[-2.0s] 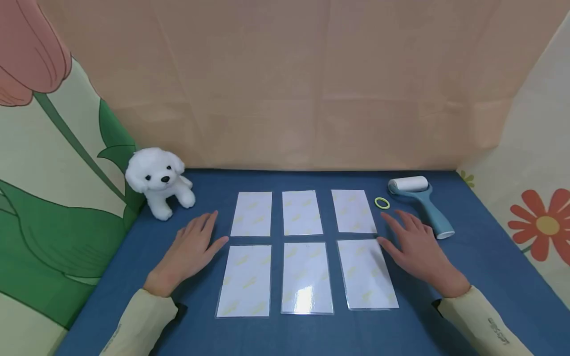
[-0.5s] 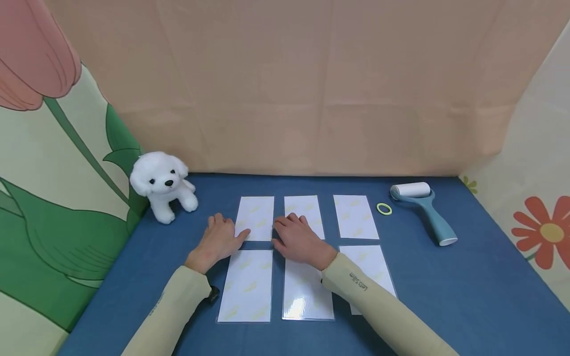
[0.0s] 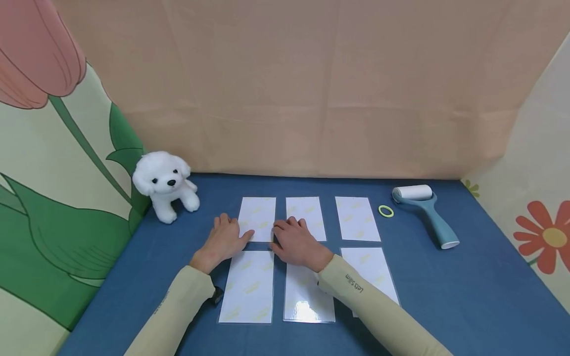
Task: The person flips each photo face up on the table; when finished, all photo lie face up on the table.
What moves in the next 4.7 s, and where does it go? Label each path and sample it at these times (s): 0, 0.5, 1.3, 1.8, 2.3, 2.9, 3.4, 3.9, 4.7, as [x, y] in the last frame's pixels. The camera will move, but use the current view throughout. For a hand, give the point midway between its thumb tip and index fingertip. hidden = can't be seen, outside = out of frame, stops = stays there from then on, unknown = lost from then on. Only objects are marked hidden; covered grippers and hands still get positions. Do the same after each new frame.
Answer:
fox photo with white back: [256, 219] [256, 218] [268, 207] [283, 207] [286, 209] [281, 203] [278, 204] stops
left hand: [238, 231] [236, 223] [257, 201] [271, 211] [276, 218] [264, 217] [261, 216] stops
right hand: [268, 240] [270, 238] [267, 218] [277, 209] [290, 207] [295, 207] [292, 212] [291, 217] [291, 220]

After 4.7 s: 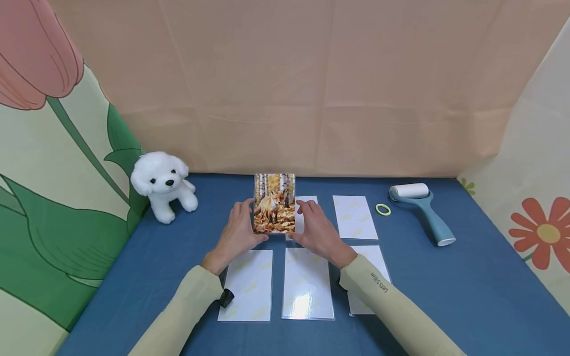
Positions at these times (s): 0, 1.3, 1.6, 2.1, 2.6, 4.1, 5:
fox photo with white back: [274, 204] [259, 217] stops
left hand: [257, 218] [242, 228] [241, 229] [242, 229] [246, 224] [287, 222] [286, 210]
right hand: [289, 219] [272, 231] [271, 232] [271, 232] [275, 226] [318, 229] [317, 230]

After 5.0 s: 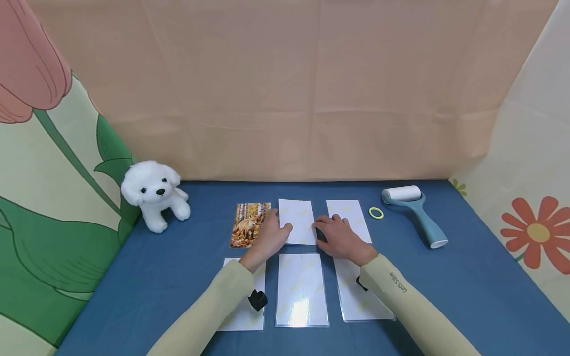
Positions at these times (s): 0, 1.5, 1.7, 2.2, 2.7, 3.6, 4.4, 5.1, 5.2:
zebra photo with white back: [297, 222] [322, 210] [320, 206] [310, 205] [305, 206] [303, 209] [300, 220] stops
left hand: [278, 215] [317, 221] [313, 220] [296, 221] [290, 221] [287, 223] [284, 233] stops
right hand: [310, 235] [326, 202] [329, 198] [325, 200] [319, 215] [317, 223] [311, 231] stops

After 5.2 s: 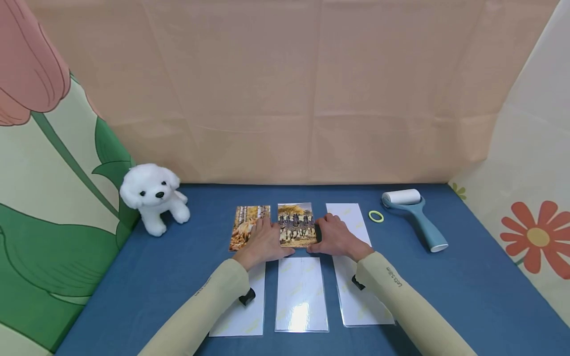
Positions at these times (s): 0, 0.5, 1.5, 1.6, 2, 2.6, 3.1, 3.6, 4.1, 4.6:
penguin photo with white back: [349, 222] [349, 222] [349, 222] [349, 222] [349, 222] [349, 222] [349, 222] [349, 222] [351, 217] [368, 217]
left hand: [282, 240] [282, 242] [298, 231] [304, 231] [322, 233] [331, 241] [334, 241] [336, 242] [339, 224] [363, 215]
right hand: [308, 236] [308, 237] [315, 225] [319, 223] [342, 224] [365, 233] [363, 235] [363, 235] [359, 232] [365, 214]

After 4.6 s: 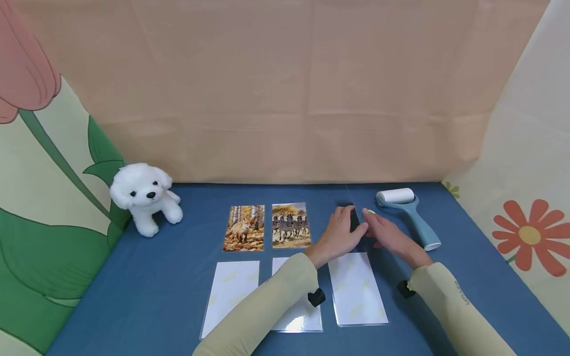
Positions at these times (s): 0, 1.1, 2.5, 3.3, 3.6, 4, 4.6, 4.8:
penguin photo with white back: [362, 218] [359, 210] [342, 210] [339, 213] [336, 218] [334, 222] stops
left hand: [357, 214] [363, 235] [326, 222] [324, 229] [322, 238] [322, 240] stops
right hand: [359, 214] [375, 207] [357, 223] [353, 228] [350, 231] [349, 234] stops

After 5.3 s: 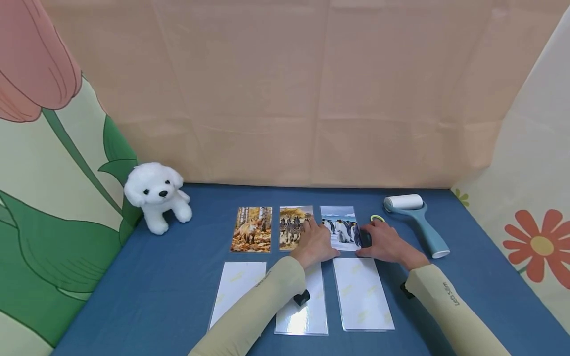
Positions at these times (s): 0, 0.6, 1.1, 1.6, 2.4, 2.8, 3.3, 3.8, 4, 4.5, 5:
laminated photo with white back: [238, 296] [238, 296] [238, 296] [238, 296] [238, 296] [238, 296] [238, 296] [240, 297] [239, 295] [248, 289] [272, 290]
left hand: [327, 247] [316, 235] [282, 244] [250, 262] [216, 290] [217, 292] [217, 295] [219, 291] [216, 286] [234, 265] [263, 282]
right hand: [355, 241] [351, 233] [337, 244] [322, 258] [280, 290] [263, 304] [261, 305] [260, 305] [258, 305] [252, 284] [270, 270]

